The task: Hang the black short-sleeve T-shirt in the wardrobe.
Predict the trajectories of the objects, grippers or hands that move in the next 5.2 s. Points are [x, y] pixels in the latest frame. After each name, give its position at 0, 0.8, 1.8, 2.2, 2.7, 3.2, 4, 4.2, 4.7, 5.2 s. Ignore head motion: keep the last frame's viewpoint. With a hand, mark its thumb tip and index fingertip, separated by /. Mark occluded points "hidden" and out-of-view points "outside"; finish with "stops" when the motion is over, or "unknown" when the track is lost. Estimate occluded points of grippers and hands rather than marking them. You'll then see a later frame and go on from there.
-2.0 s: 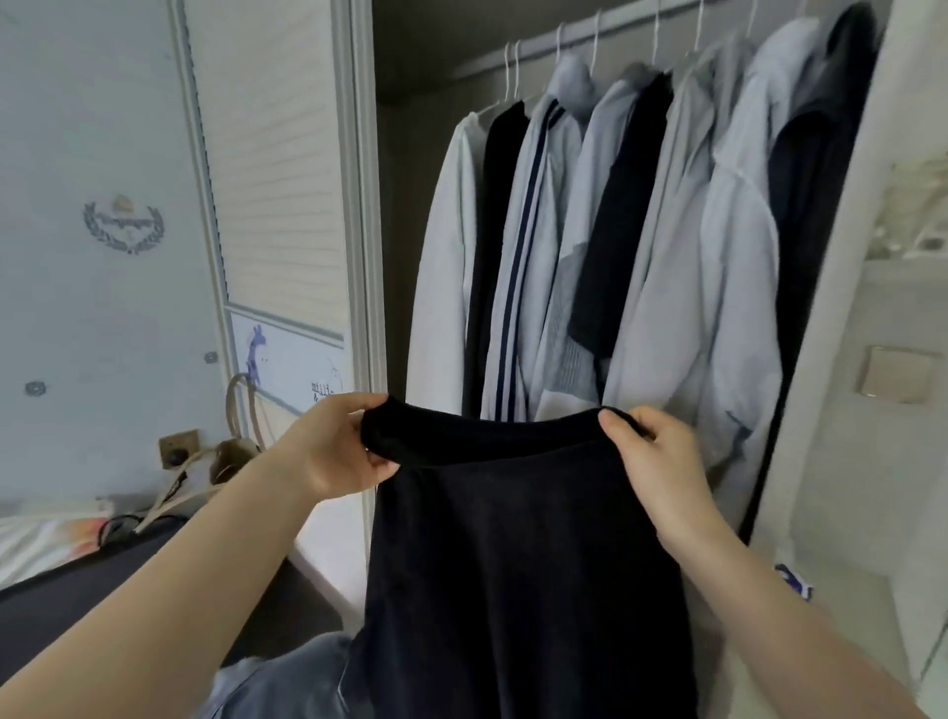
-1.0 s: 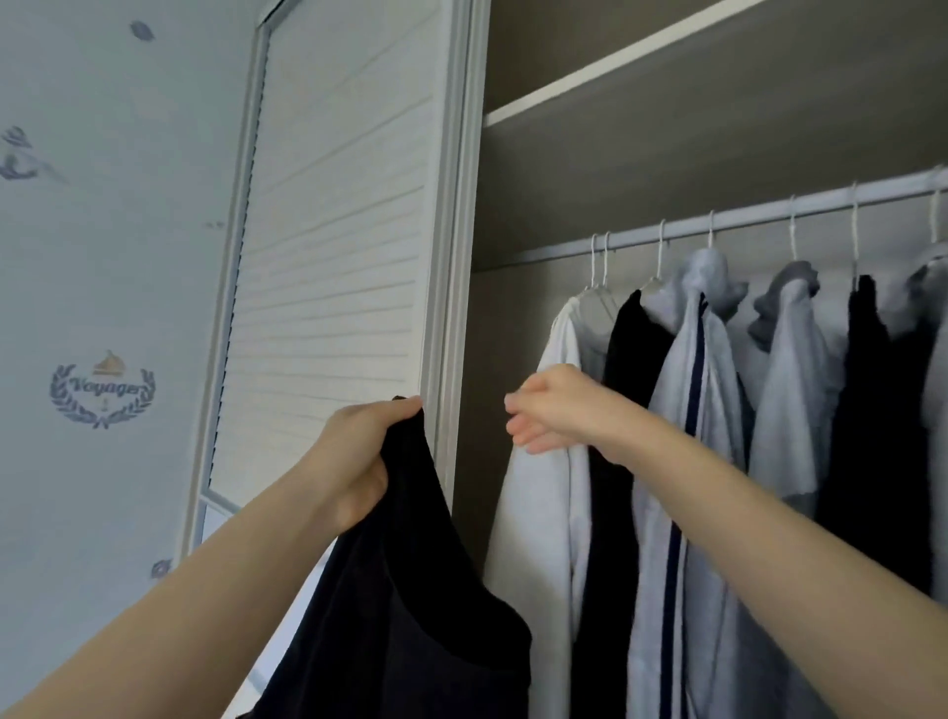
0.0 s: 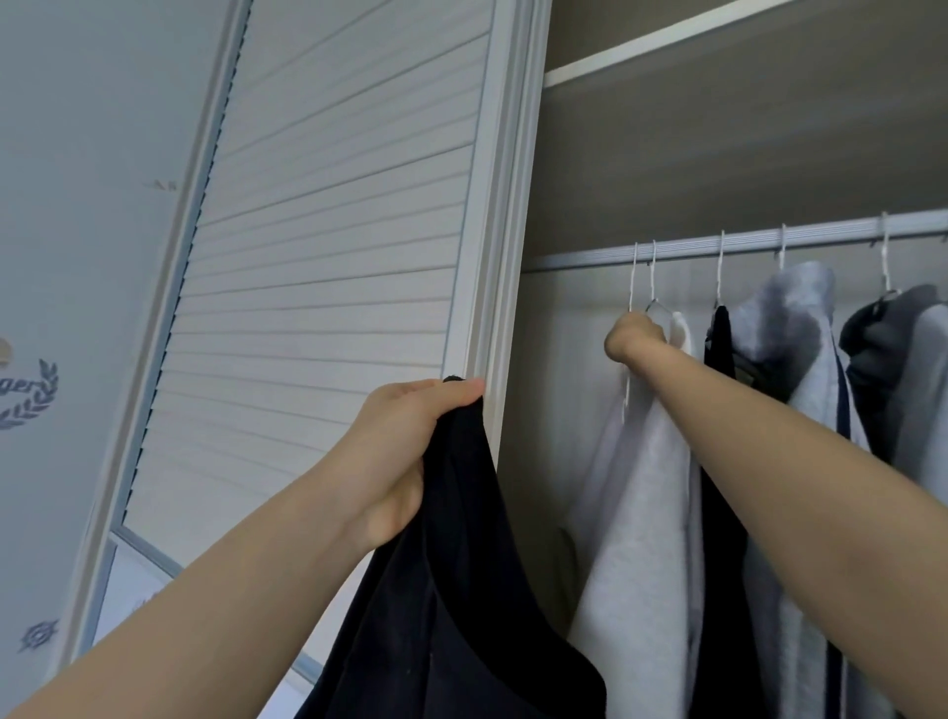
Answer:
black short-sleeve T-shirt: [444, 623] [484, 715] hidden hidden hidden hidden hidden hidden hidden hidden
white wire hanger: [630, 348] [655, 358] hidden hidden hidden hidden outside outside hidden outside
left hand: [487, 388]/[487, 400] [505, 423]/[503, 445] outside outside outside unknown
right hand: [628, 341]/[632, 335] [637, 369]/[646, 348] unknown

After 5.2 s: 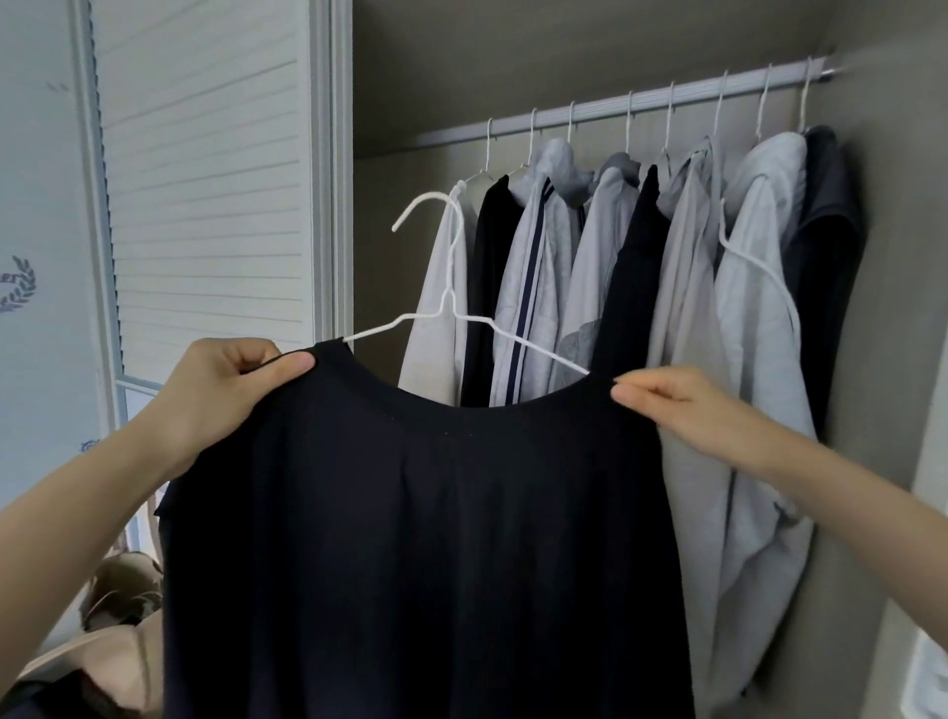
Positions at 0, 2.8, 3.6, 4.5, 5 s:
black short-sleeve T-shirt: [430, 556] [370, 296] [414, 260] [379, 311] [340, 530]
white wire hanger: [449, 348] [401, 163] [437, 172] [418, 195] [418, 195]
left hand: [310, 353]/[280, 395] [488, 293]/[491, 287] [427, 301]/[435, 301] [392, 357]/[401, 351] [330, 459]/[339, 454]
right hand: [612, 383]/[621, 413] [382, 166]/[396, 175] [461, 185]/[461, 190] [410, 228]/[421, 213] [400, 406]/[401, 392]

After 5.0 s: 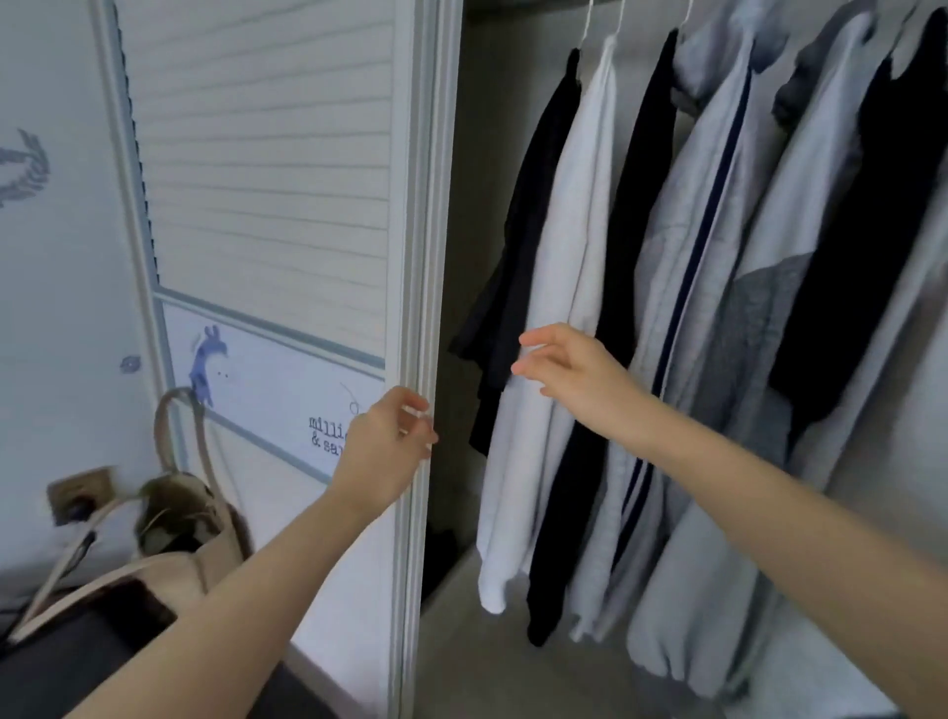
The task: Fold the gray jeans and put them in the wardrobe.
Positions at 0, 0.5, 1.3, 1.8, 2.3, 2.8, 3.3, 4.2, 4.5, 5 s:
left hand: [418, 418]/[429, 412] outside outside outside outside unknown
right hand: [519, 359]/[514, 339] outside outside outside outside outside outside unknown

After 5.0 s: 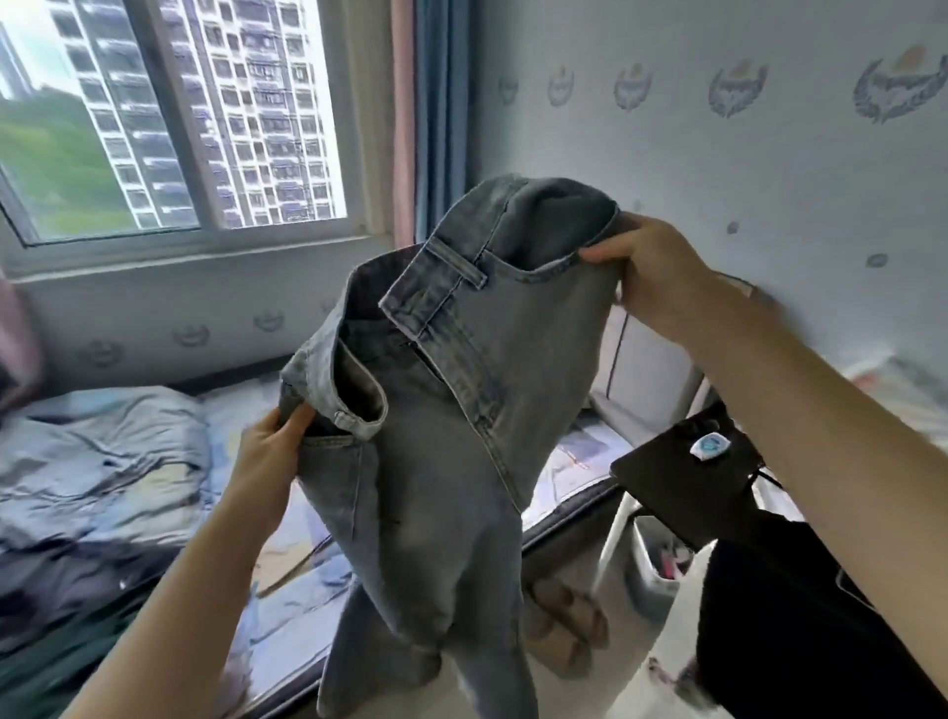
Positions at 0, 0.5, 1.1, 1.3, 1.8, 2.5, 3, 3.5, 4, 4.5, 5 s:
gray jeans: [444, 474] [335, 475] [345, 434] [362, 418] [390, 409] [362, 389] [333, 459] [343, 520] [338, 517] [342, 524] [345, 521]
left hand: [315, 396]/[326, 398] [242, 410]/[271, 352] [248, 449]/[252, 394] [242, 421]/[256, 377] [253, 380]/[266, 383] [222, 344]/[232, 352] [268, 427]/[256, 428] [284, 606]/[271, 619] [283, 626]/[289, 636] [335, 601]/[329, 584] [393, 569]/[391, 564]
right hand: [579, 258]/[565, 225] [420, 334]/[420, 335] [401, 309]/[391, 307] [425, 310]/[409, 306] [444, 306]/[440, 319] [421, 301]/[415, 315] [388, 375]/[390, 389] [397, 514]/[396, 513] [337, 563]/[335, 574] [410, 507]/[414, 505] [440, 524]/[447, 529]

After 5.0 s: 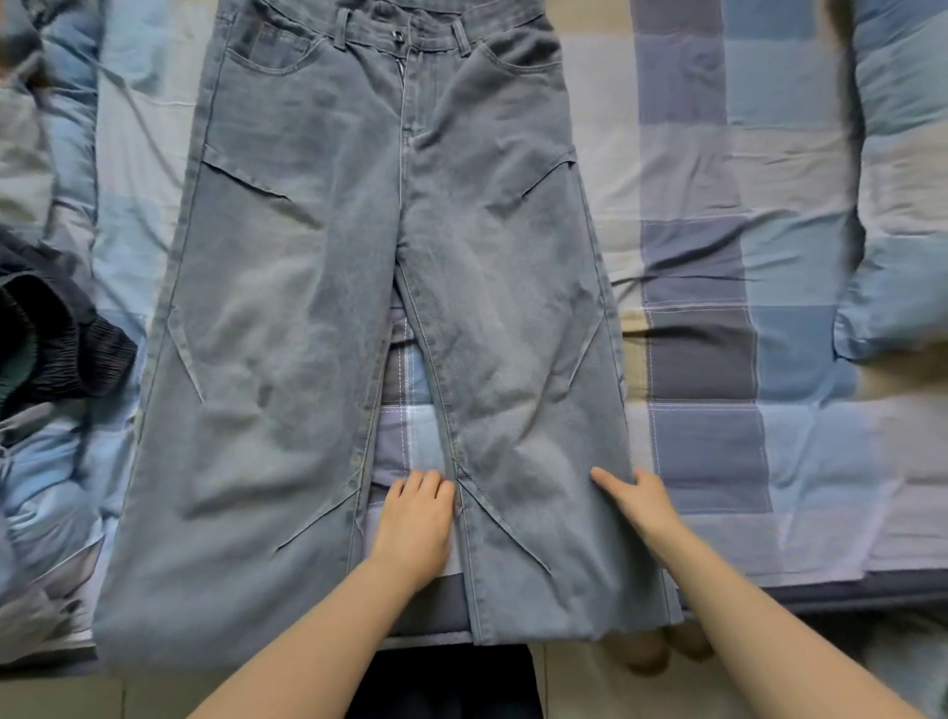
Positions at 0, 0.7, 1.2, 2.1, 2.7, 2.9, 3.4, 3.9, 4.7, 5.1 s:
gray jeans: [400, 319] [377, 323] [357, 329] [268, 309] [241, 327] [254, 348] [223, 408] [255, 392] [258, 402] [309, 392]
left hand: [446, 519]/[449, 497] [512, 444]/[513, 438] [409, 515]/[423, 506] [92, 544]/[102, 528] [117, 562]/[136, 539] [123, 555]/[130, 552] [96, 586]/[114, 570] [112, 619]/[129, 610] [128, 630]/[130, 629] [215, 688]/[230, 673]
right hand: [594, 474]/[601, 478] [606, 330]/[592, 338] [507, 188]/[513, 183] [189, 181]/[206, 174] [282, 469]/[293, 476] [300, 623]/[318, 555] outside [293, 542]/[320, 536] [319, 581]/[333, 587] [429, 652]/[425, 667]

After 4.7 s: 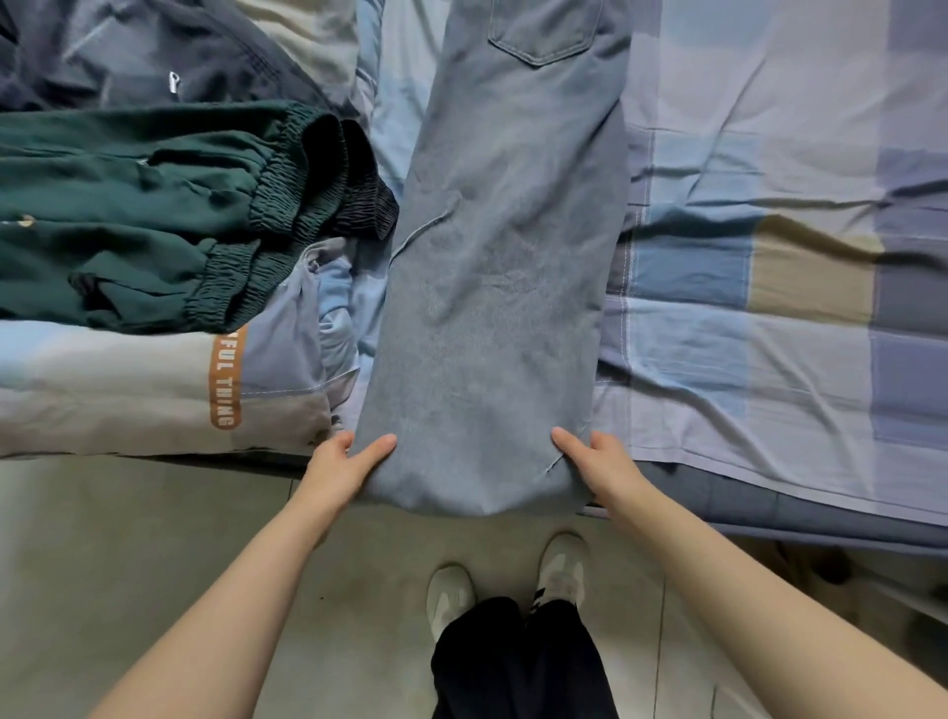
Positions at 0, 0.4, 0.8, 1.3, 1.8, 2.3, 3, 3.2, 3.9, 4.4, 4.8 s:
gray jeans: [504, 267] [553, 262] [552, 290] [554, 367] [559, 458] [573, 431] [566, 249] [563, 254] [594, 249] [618, 84] [573, 96]
left hand: [392, 439]/[385, 444] [450, 509]/[456, 503] [450, 555]/[451, 530] [436, 710]/[441, 685] outside outside [452, 430]/[437, 411] [464, 494]/[455, 468] [469, 520]/[459, 523] [461, 186]/[473, 187] [476, 107]/[453, 125]
right hand: [554, 430]/[554, 444] [650, 514]/[645, 526] [622, 545]/[624, 519] [630, 674]/[609, 625] outside outside [672, 401]/[672, 421] [634, 457]/[649, 464] [699, 511]/[706, 524] [826, 167]/[800, 173] [675, 153]/[671, 185]

